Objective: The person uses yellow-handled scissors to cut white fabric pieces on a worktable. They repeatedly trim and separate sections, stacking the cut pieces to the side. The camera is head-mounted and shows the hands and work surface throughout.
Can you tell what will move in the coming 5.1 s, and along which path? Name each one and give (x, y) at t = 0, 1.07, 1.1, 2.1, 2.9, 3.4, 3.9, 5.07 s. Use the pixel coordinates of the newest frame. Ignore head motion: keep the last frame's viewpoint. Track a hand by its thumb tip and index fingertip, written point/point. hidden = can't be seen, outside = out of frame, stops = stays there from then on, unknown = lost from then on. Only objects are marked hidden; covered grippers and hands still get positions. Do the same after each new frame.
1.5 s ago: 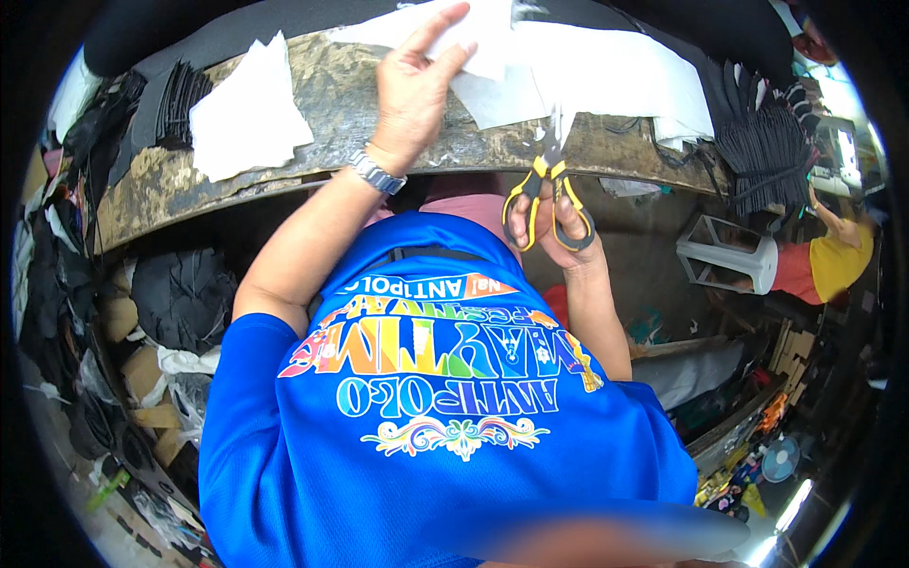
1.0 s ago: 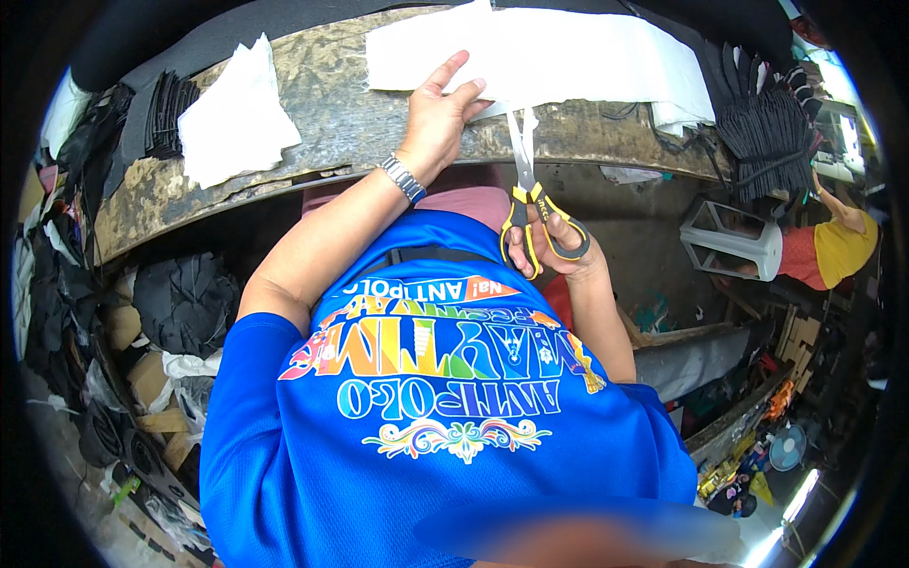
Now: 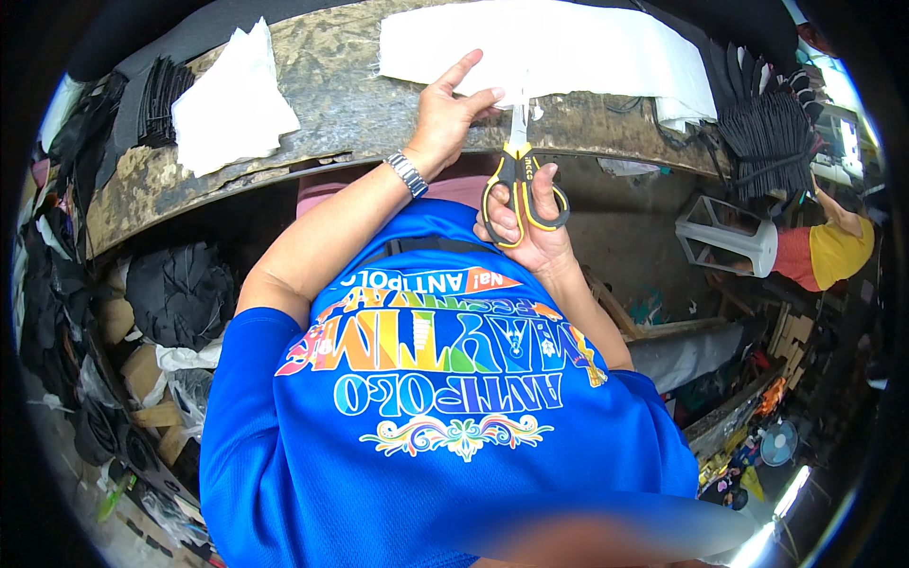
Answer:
yellow-handled scissors: (517, 153) (520, 139) (521, 137) (514, 134) (501, 140) (512, 141) (518, 145) (524, 139)
white fabric piece: (454, 50) (458, 58) (459, 59) (466, 61) (462, 68) (464, 70) (461, 70) (475, 79)
left hand: (500, 93)/(481, 54) (499, 108)/(474, 58) (499, 111)/(475, 60) (494, 120)/(483, 70) (482, 123)/(473, 64) (483, 127)/(465, 63) (482, 125)/(465, 60) (486, 142)/(476, 78)
right hand: (567, 164)/(501, 198) (569, 146)/(492, 180) (570, 144)/(492, 174) (555, 144)/(484, 161) (521, 150)/(478, 174) (545, 143)/(488, 175) (562, 149)/(498, 182) (554, 153)/(501, 177)

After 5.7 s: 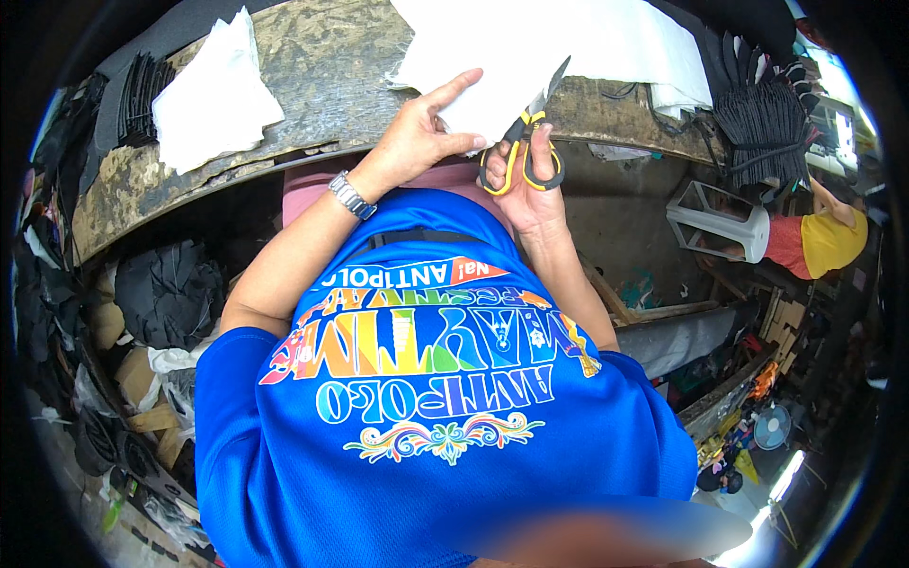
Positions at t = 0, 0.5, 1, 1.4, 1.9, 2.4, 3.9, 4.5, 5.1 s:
yellow-handled scissors: (531, 118) (536, 119) (548, 113) (556, 118) (568, 131) (529, 122) (516, 140) (545, 148) (529, 177)
white fabric piece: (476, 78) (475, 80) (486, 84) (493, 85) (457, 94) (163, 92) (203, 108) stops
white fabric piece: hidden hidden hidden hidden (407, 22) (407, 22) (446, 38) (443, 64) (449, 45)
left hand: (479, 143)/(478, 72) (470, 142)/(467, 73) (471, 154)/(479, 83) (473, 156)/(483, 84) (440, 153)/(442, 56) (213, 92)/(159, 74) (426, 53)/(382, 22) (426, 105)/(437, 48) (470, 89)/(477, 71)
right hand: (550, 129)/(510, 137) (563, 132)/(511, 144) (574, 125)/(519, 135) (578, 130)/(536, 144) (596, 127)/(561, 142) (551, 123)/(515, 147) (519, 152)/(510, 177) (534, 173)/(524, 186) (580, 200)/(510, 222)

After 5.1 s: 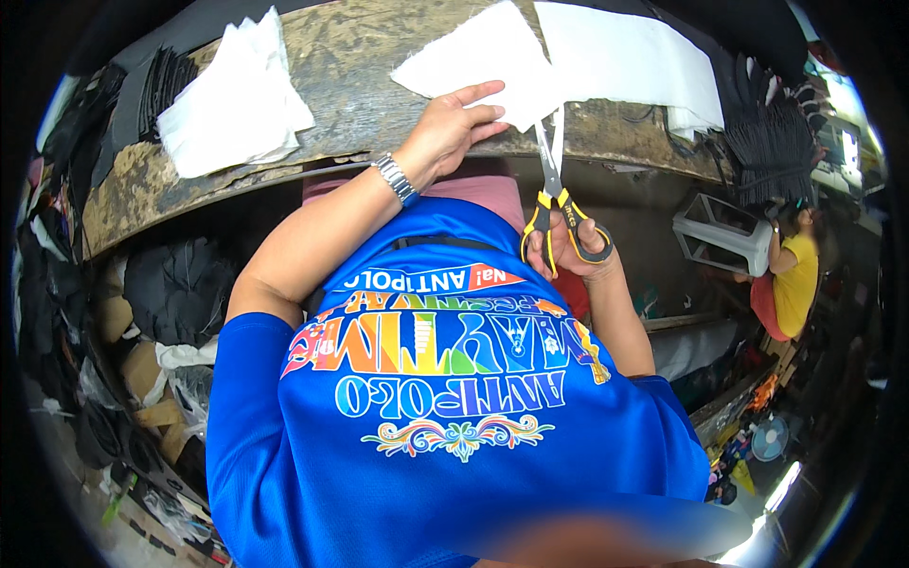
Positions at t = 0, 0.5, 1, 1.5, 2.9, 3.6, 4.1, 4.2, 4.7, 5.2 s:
yellow-handled scissors: (552, 196) (562, 205) (560, 208) (557, 184) (560, 163) (557, 160) (557, 175) (557, 176) (562, 165) (557, 172)
white fabric piece: (483, 64) (510, 59) (509, 62) (509, 62) (512, 59) (516, 65) (514, 66) (514, 66) (533, 68) (533, 69)
left hand: (499, 107)/(505, 88) (534, 100)/(525, 81) (533, 98)/(525, 80) (533, 103)/(525, 77) (532, 100)/(520, 66) (533, 116)/(523, 83) (527, 105)/(509, 68) (525, 105)/(508, 68) (530, 117)/(517, 82) (527, 113)/(513, 80)
right hand: (600, 221)/(532, 238) (602, 229)/(545, 249) (601, 230)/(542, 248) (606, 200)/(530, 229) (607, 188)/(514, 193) (603, 179)/(514, 186) (598, 191)/(524, 207) (597, 192)/(521, 211) (593, 182)/(522, 194) (583, 184)/(537, 213)

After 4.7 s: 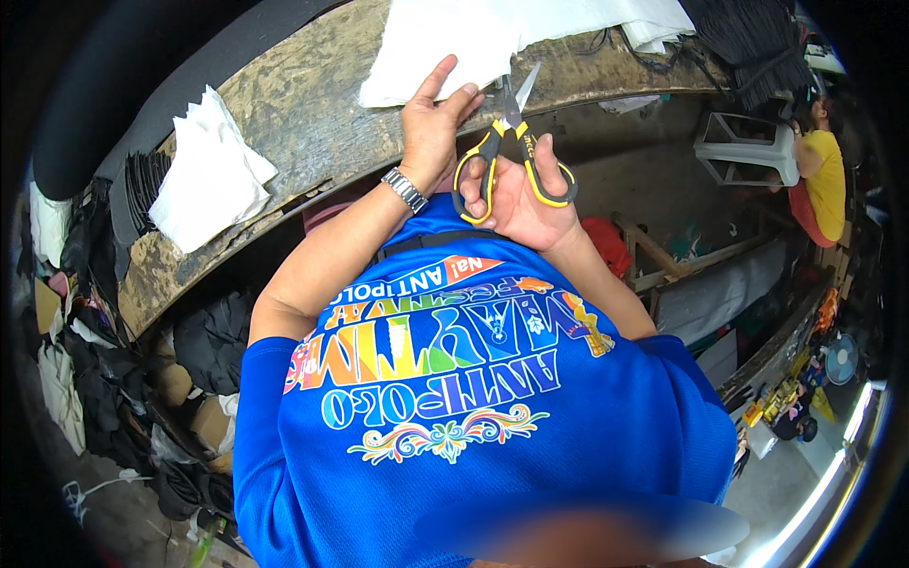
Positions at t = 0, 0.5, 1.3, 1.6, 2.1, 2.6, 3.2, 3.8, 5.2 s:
yellow-handled scissors: (511, 125) (511, 134) (513, 143) (515, 141) (508, 137) (511, 131) (514, 128) (509, 138) (509, 117)
left hand: (473, 89)/(452, 59) (470, 86)/(448, 60) (489, 78)/(488, 66) (492, 78)/(492, 65) (488, 80)/(487, 65) (492, 83)/(491, 67) (499, 89)/(496, 71) (493, 84)/(478, 55) (486, 96)/(466, 62)
right hand: (554, 131)/(478, 169) (546, 137)/(503, 183) (538, 148)/(508, 191) (542, 146)/(491, 179) (528, 143)/(488, 184) (533, 135)/(488, 177) (550, 129)/(498, 174) (542, 138)/(491, 185) (535, 122)/(482, 151)

